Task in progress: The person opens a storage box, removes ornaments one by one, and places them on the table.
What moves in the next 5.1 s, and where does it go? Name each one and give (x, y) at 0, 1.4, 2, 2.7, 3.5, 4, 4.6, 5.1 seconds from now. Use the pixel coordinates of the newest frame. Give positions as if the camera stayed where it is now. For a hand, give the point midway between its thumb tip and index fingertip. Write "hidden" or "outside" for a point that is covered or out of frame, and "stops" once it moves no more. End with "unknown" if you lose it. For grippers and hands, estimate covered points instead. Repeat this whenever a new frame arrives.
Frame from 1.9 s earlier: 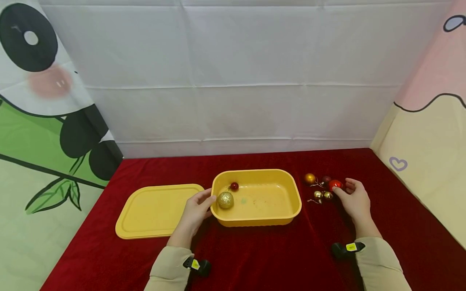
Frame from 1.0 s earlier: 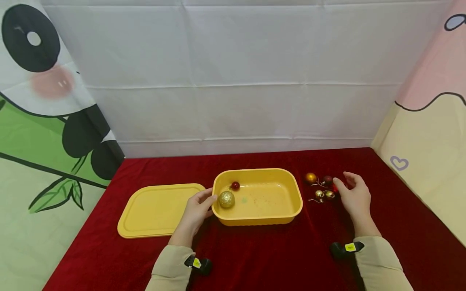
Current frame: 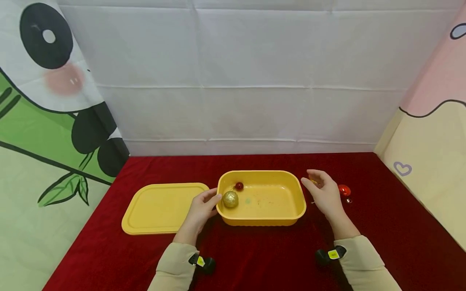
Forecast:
large gold glitter ball ornament: (231, 200) (231, 200) (231, 200) (229, 196) (231, 193) (235, 189) (244, 187) (255, 185)
right hand: (297, 174) (243, 182) (228, 188) (220, 196) (223, 192) (228, 188) (236, 185) (246, 184)

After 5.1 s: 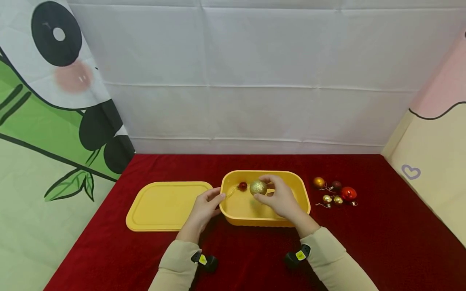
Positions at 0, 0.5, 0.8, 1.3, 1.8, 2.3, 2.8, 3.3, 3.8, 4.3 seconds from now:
large gold glitter ball ornament: (258, 188) (269, 187) (278, 186) (288, 186) (305, 181) (330, 175) (339, 177) (335, 180) (333, 183) (329, 187)
right hand: (250, 187) (260, 186) (269, 185) (280, 186) (296, 179) (322, 171) (331, 173) (328, 178) (326, 181) (322, 184)

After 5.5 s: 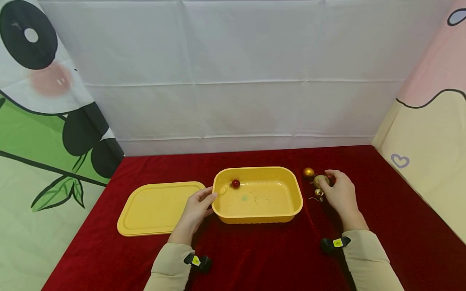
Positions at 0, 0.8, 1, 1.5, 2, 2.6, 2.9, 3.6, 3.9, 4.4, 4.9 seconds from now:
right hand: (315, 174) (290, 174) (285, 174) (269, 174) (252, 175) (234, 174) (230, 175) (226, 180) (226, 183) (226, 186) (225, 188)

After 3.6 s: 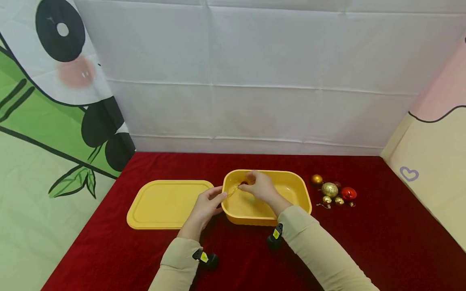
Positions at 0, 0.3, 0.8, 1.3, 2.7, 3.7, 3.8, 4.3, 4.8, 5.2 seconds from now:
small shiny dark red ball ornament: (244, 185) (244, 185) (243, 186) (241, 187) (238, 192) (239, 191) (239, 190) (241, 185) (251, 185) (259, 187)
right hand: (236, 181) (236, 183) (235, 186) (234, 188) (231, 190) (231, 190) (231, 190) (233, 186) (243, 184) (252, 187)

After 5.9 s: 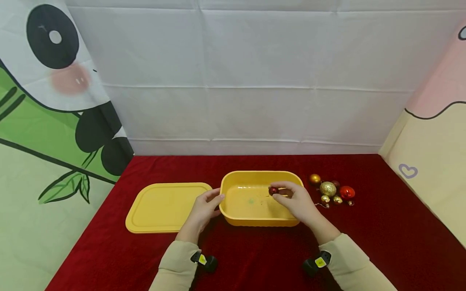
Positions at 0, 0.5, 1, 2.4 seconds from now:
small shiny dark red ball ornament: (273, 191) (287, 199) (307, 214) (350, 223)
left hand: (217, 191) (213, 196) (208, 202) (211, 201)
right hand: (265, 191) (278, 197) (296, 210) (340, 221)

